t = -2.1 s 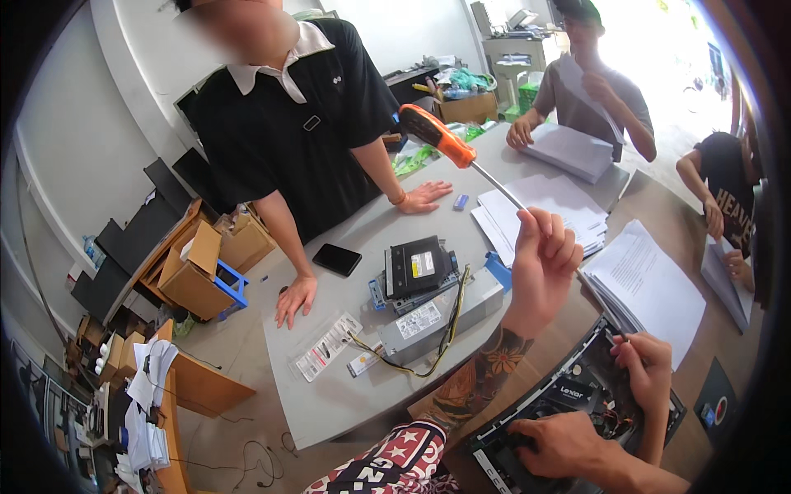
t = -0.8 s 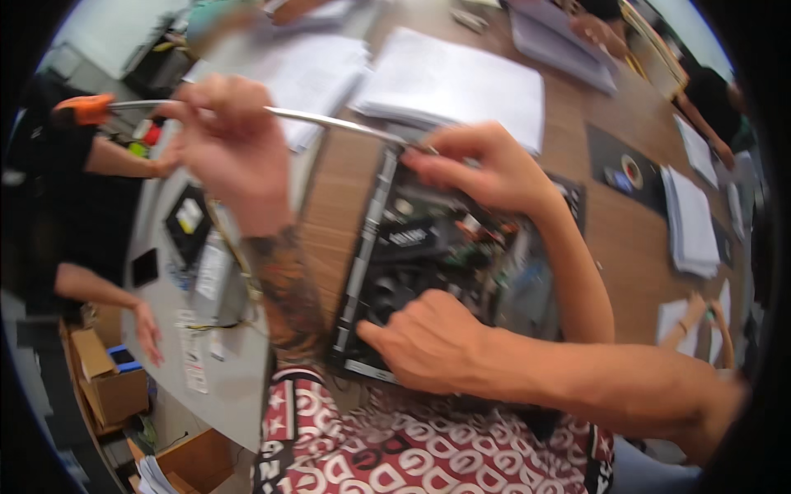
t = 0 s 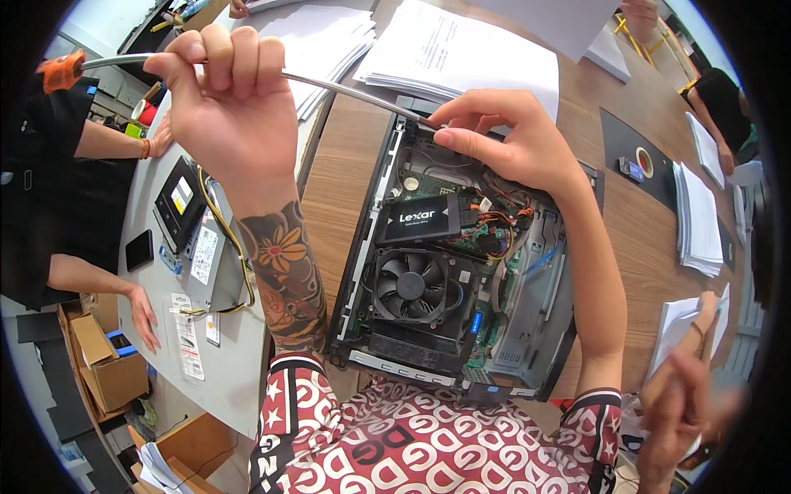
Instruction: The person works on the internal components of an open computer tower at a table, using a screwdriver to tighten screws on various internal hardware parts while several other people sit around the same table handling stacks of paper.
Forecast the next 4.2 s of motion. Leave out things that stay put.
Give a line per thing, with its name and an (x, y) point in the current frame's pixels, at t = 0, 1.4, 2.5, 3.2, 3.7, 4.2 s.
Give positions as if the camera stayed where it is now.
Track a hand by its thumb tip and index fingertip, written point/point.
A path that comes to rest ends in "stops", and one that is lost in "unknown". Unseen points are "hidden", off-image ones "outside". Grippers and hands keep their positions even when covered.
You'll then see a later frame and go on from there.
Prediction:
long screwdriver with orange handle: (229, 64) (363, 185) (160, 107) (180, 114) (186, 110) (181, 95)
small metal screw: (442, 127) hidden hidden (609, 263) (617, 256) (617, 256)
left hand: (139, 63)/(191, 66) (163, 63)/(311, 99) (71, 112)/(143, 113) (69, 119)/(136, 137) (55, 131)/(137, 142) (62, 116)/(145, 136)
right hand: (439, 138)/(438, 125) (404, 190)/(393, 181) (504, 163)/(500, 151) (606, 261)/(606, 255) (617, 260)/(622, 241) (449, 230)/(451, 212)

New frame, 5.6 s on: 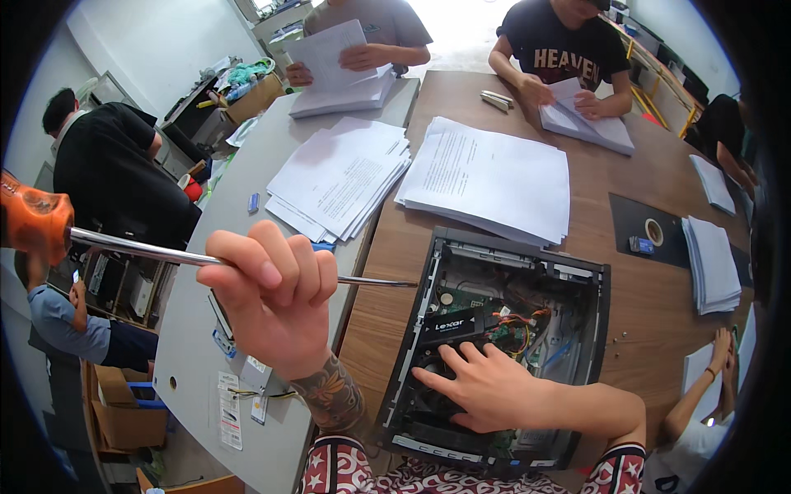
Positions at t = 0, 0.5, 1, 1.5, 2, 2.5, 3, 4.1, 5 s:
long screwdriver with orange handle: (192, 258) (183, 261) (258, 265) (318, 267) (283, 253) (274, 252) (267, 251) (188, 204) (222, 243)
black CPU cooling fan with shroud: (439, 403) (439, 403) (439, 403) (440, 388) (477, 364) (468, 361) (476, 388) (477, 395) (477, 395)
right hand: (460, 415)/(425, 369) (460, 417)/(426, 365) (458, 416)/(429, 364) (466, 414)/(427, 372) (503, 398)/(475, 341) (492, 382)/(464, 327) (500, 405)/(473, 374) (470, 346)/(472, 342) (451, 332)/(462, 331)

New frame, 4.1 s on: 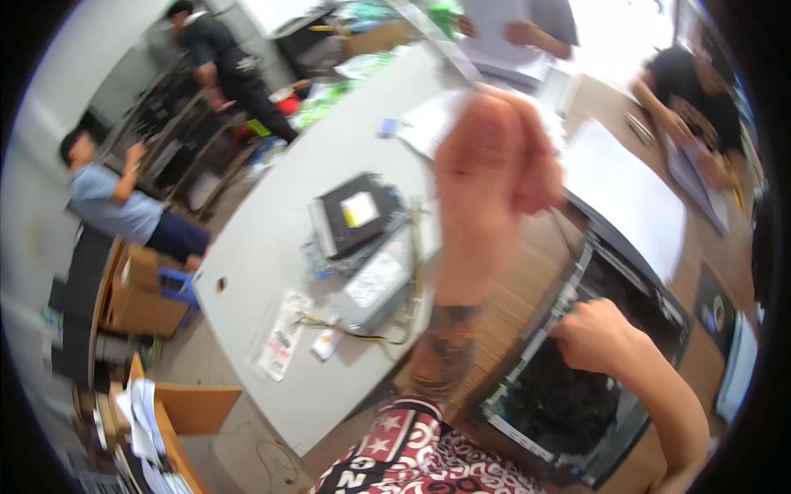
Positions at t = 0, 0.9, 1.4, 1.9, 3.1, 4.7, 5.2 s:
long screwdriver with orange handle: (467, 72) (499, 139) (510, 133) (551, 202) (539, 210) (545, 211) (539, 215)
left hand: (475, 99)/(534, 140) (459, 87)/(510, 140) (461, 82)/(524, 125) (489, 82)/(539, 128) (472, 65)/(527, 120) (471, 61)/(517, 99) (459, 63)/(524, 112)
right hand: (570, 346)/(570, 344) (554, 328)/(563, 329) (554, 335)/(561, 335) (549, 332)/(557, 334) (555, 332)/(559, 330) (553, 333)/(563, 336) (548, 331)/(557, 330)

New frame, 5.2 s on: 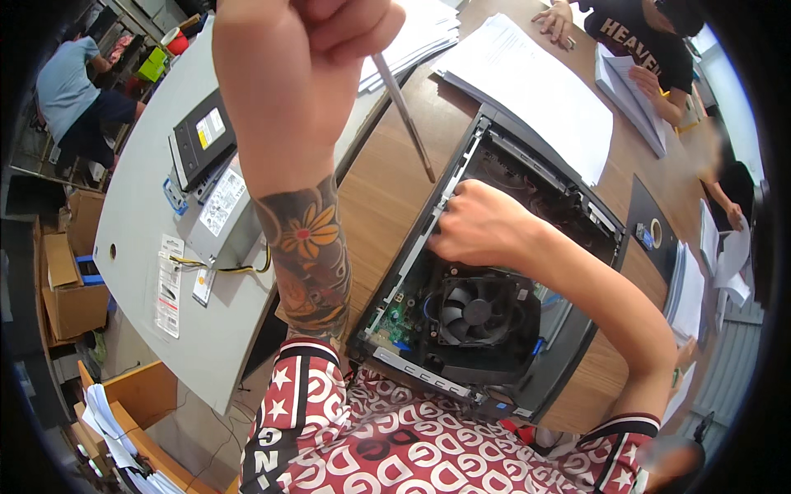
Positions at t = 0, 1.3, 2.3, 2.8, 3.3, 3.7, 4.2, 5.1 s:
long screwdriver with orange handle: (383, 69) (719, 210) hidden hidden (656, 253) (708, 247) (740, 234) (727, 230)
left hand: outside (389, 238)/(395, 222) (394, 259)/(404, 244) (391, 259)/(405, 242) (392, 256)/(408, 237) (402, 239)/(391, 225) (400, 235)/(390, 215) (399, 231)/(399, 222)
right hand: (449, 235)/(460, 234) (713, 230)/(675, 216) unknown

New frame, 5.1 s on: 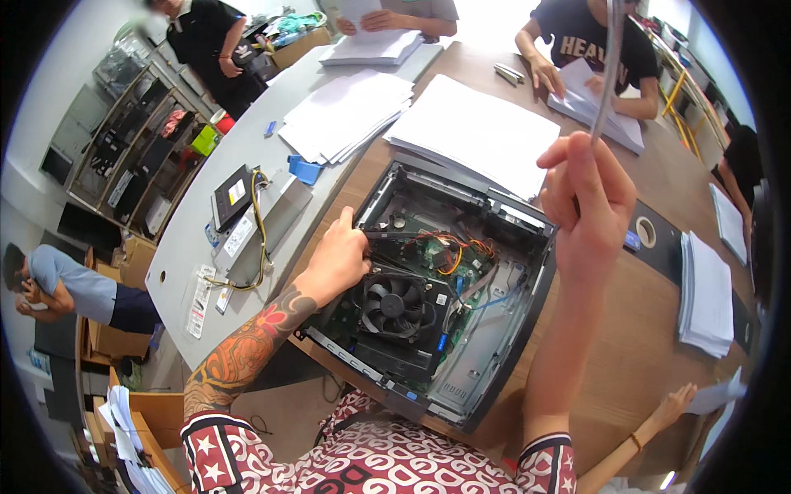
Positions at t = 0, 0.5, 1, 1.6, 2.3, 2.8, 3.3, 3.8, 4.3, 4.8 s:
long screwdriver with orange handle: (596, 133) (591, 139) (607, 133) (611, 129) (605, 124) (631, 129) (549, 117) (263, 85) (282, 85) (292, 95)
black Lexar SSD: (389, 245) (409, 233) (409, 227) (449, 255) (422, 308) (402, 305) stops
small metal screw: hidden hidden hidden hidden hidden hidden hidden (589, 319) (585, 321) (524, 172)
left hand: (361, 263)/(360, 256) (383, 246)/(388, 236) (400, 229)/(405, 218) (433, 277)/(451, 270) (420, 382)/(435, 350) (374, 201)/(376, 195) (524, 106)/(548, 85) (239, 49)/(260, 38) (274, 80)/(288, 86) (265, 79)/(273, 81)
right hand: (587, 134)/(547, 158) (578, 140)/(542, 165) (598, 127)/(558, 161) (601, 127)/(563, 158) (595, 124)/(561, 154) (626, 126)/(580, 153) (529, 126)/(497, 171) (593, 283)/(597, 273) (590, 322)/(593, 317) (532, 188)/(530, 165)

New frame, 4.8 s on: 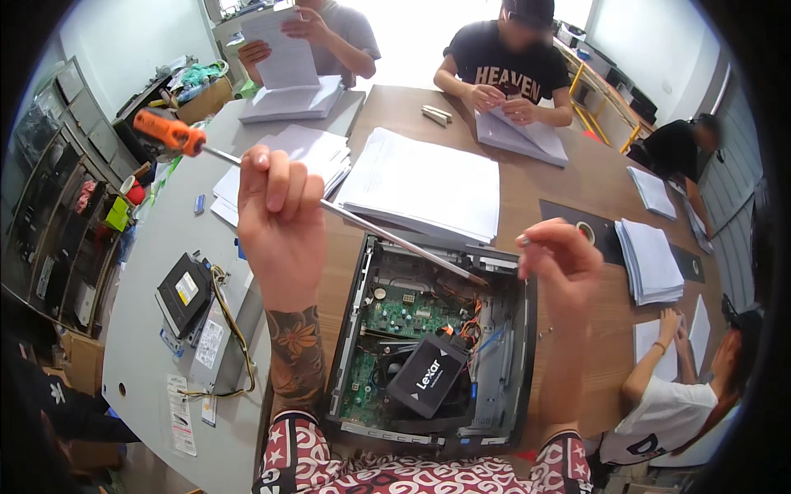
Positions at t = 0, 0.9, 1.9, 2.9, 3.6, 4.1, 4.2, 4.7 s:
long screwdriver with orange handle: (284, 185) (296, 202) (283, 210) (296, 178) (355, 177) (368, 172) stops
small metal screw: (523, 240) (482, 259) (467, 277) (413, 288) hidden hidden hidden hidden
left hand: (243, 163)/(258, 167) (235, 170)/(229, 177) (216, 178)/(215, 184) (301, 176)/(325, 186) (370, 185)/(386, 200) (386, 187)/(394, 204) (381, 188)/(390, 203) (380, 186)/(389, 204)
right hand: (528, 250)/(527, 233) (481, 272)/(487, 253) (473, 291)/(472, 263) (605, 448)/(606, 447) (642, 454)/(643, 449) (691, 447)/(691, 439) unknown

